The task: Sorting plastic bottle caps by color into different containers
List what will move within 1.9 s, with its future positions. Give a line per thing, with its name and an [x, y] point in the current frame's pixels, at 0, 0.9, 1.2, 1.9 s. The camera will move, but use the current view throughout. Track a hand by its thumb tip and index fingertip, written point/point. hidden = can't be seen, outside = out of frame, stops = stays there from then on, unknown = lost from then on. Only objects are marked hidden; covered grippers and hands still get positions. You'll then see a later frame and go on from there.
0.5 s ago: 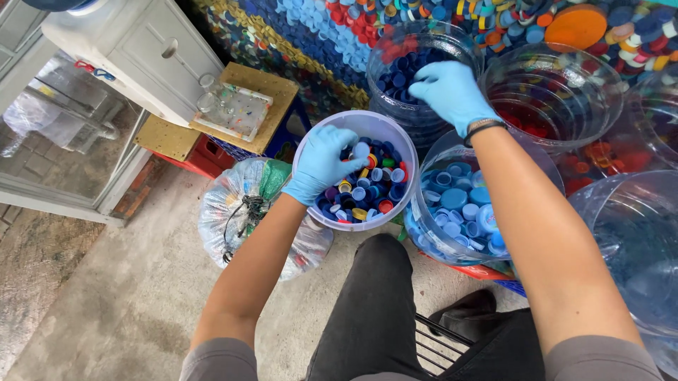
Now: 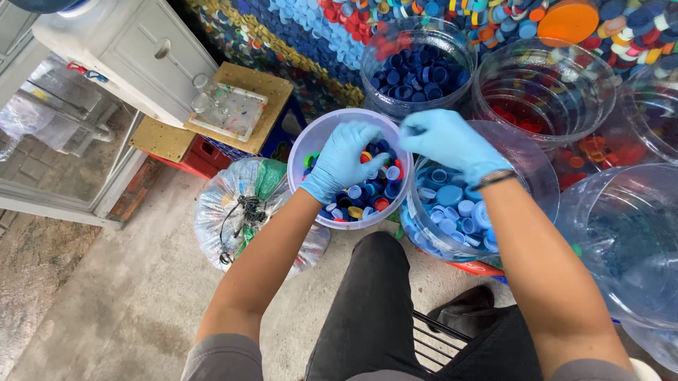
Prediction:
left hand: [387, 158]/[381, 141] [395, 150]/[398, 146] [366, 150]/[369, 144] [389, 154]/[379, 151]
right hand: [397, 141]/[400, 131] [381, 170]/[380, 137] [395, 121]/[396, 97] [452, 164]/[444, 140]

